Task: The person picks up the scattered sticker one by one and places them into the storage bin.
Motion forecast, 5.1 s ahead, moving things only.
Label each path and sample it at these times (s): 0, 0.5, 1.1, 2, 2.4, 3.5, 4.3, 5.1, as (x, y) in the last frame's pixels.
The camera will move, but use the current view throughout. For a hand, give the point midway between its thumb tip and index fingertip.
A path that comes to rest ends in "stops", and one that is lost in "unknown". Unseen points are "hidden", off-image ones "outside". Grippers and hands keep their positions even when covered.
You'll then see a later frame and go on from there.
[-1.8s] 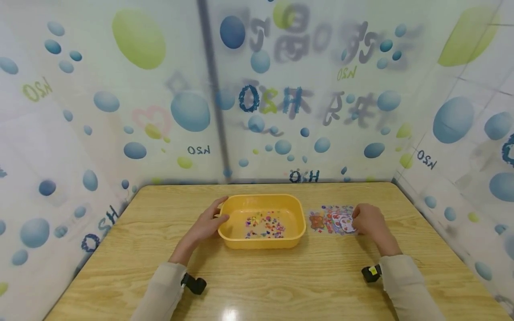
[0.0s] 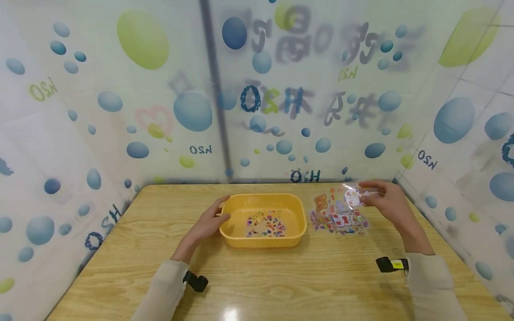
clear sticker sheet with brown bear and white character: (338, 200) (334, 193) (307, 197) (255, 206) (254, 209) (262, 222) stops
right hand: (357, 191) (353, 186) (319, 187) (260, 193) (259, 196) (280, 212) (279, 214) (280, 206)

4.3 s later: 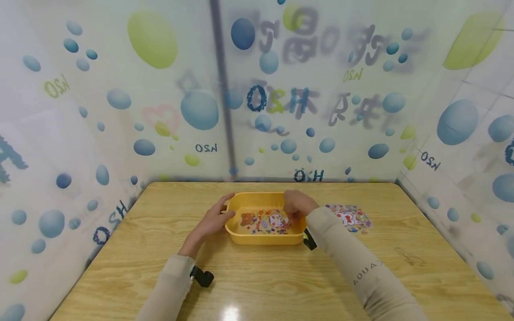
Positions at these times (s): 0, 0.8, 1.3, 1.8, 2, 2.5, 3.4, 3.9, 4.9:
right hand: (284, 212) (285, 204) (305, 201) (326, 209) (329, 210) (341, 212) (355, 217) stops

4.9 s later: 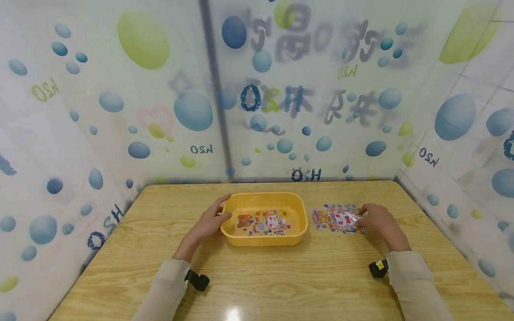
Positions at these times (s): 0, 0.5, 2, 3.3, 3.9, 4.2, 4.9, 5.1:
right hand: (355, 220) (359, 215) (353, 204) (352, 204) stops

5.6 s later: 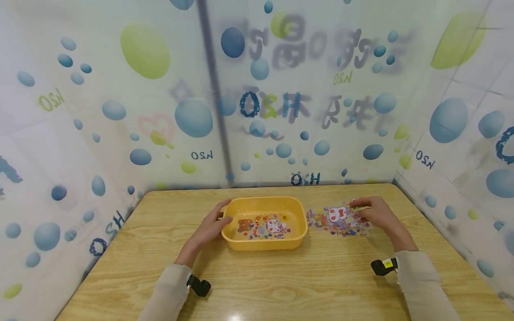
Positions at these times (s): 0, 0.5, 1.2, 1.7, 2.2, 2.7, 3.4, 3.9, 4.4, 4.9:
clear sticker sheet with red-bowed white cat: (332, 215) (334, 212) (335, 202) (332, 194) (318, 194) (296, 206) (266, 213) (265, 222) (264, 224) (262, 225)
right hand: (349, 208) (350, 205) (354, 196) (354, 189) (339, 189) (314, 198) (278, 204) (277, 208) (278, 210) (280, 218)

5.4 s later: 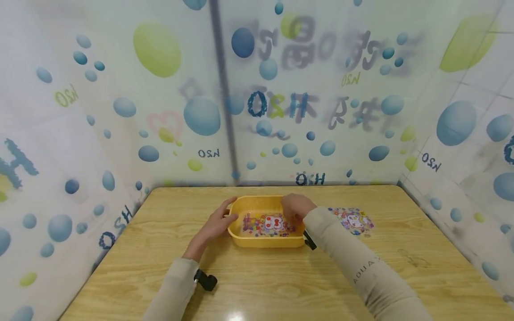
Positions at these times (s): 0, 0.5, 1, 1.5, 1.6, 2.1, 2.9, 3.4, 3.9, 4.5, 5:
right hand: (285, 220) (285, 214) (311, 204) (327, 206) (329, 206) (337, 206) (352, 211) (359, 212) (358, 215) (358, 225) (358, 227)

